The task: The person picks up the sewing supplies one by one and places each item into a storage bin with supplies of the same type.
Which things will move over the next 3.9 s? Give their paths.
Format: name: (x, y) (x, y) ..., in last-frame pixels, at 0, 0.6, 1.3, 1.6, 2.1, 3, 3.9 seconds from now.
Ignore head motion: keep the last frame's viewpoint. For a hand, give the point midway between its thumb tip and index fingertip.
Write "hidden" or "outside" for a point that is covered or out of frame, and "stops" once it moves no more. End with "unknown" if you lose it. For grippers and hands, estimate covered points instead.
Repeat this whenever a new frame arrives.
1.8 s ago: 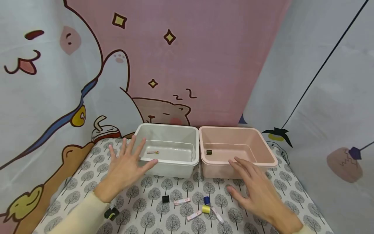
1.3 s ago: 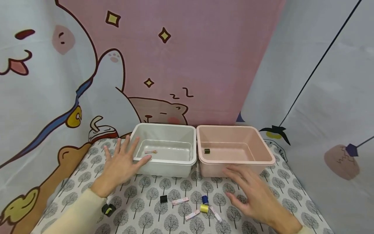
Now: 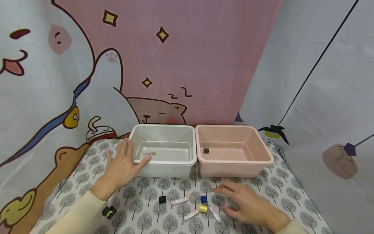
small white and pink needle packet: (214, 214) (214, 214) (215, 215) (214, 215) (215, 213) (213, 201) (208, 186)
right hand: (219, 200) (216, 213) (216, 217) (216, 218) (217, 216) (215, 203) (212, 188)

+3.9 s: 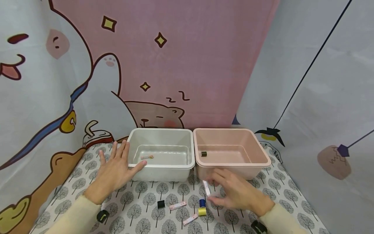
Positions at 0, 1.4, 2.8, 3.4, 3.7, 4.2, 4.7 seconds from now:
small white and pink needle packet: (207, 189) (192, 155) (171, 134) (162, 132) (159, 133) hidden hidden
right hand: (211, 191) (194, 157) (173, 136) (165, 134) (162, 131) (163, 134) (163, 138)

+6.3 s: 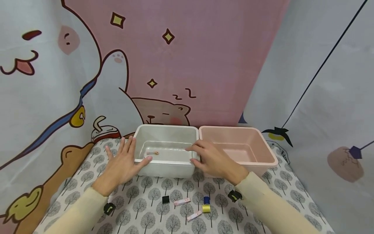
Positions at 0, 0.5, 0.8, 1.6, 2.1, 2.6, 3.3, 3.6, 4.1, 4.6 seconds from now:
right hand: (192, 155) (199, 164) (202, 167) (206, 184) (207, 194) (210, 200) (210, 202) (211, 202) (211, 200) (211, 196)

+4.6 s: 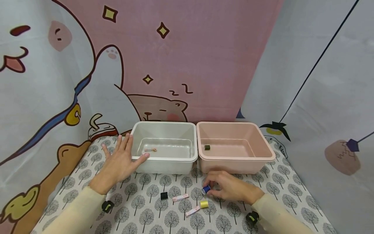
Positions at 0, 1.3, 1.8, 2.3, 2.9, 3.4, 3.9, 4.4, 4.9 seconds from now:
blue thread spool: (206, 189) (207, 181) (208, 176) (208, 170) (213, 160) (219, 150) (221, 141) (219, 133) (218, 127)
right hand: (209, 192) (209, 184) (209, 179) (210, 172) (216, 162) (221, 152) (224, 142) (222, 135) (221, 128)

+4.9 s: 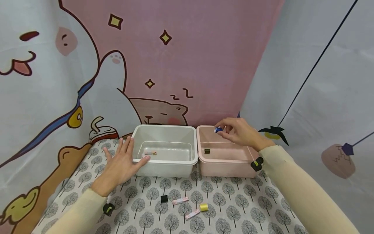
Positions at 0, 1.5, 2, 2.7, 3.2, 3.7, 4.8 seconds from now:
blue thread spool: (218, 130) (213, 148) stops
right hand: (221, 131) (224, 128) (225, 129) (226, 133) (225, 138) (226, 143) (225, 154)

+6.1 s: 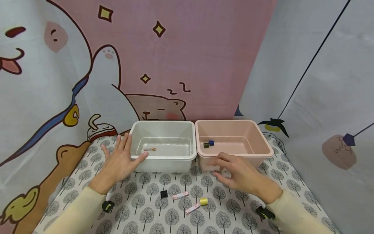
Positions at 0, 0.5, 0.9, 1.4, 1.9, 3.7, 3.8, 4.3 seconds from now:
yellow thread spool: (204, 201) (204, 201) (204, 201) (204, 201) (204, 201) (207, 187) (206, 187) (207, 181)
right hand: (215, 170) (211, 181) (209, 187) (207, 196) (205, 201) (209, 191) (210, 189) (211, 185)

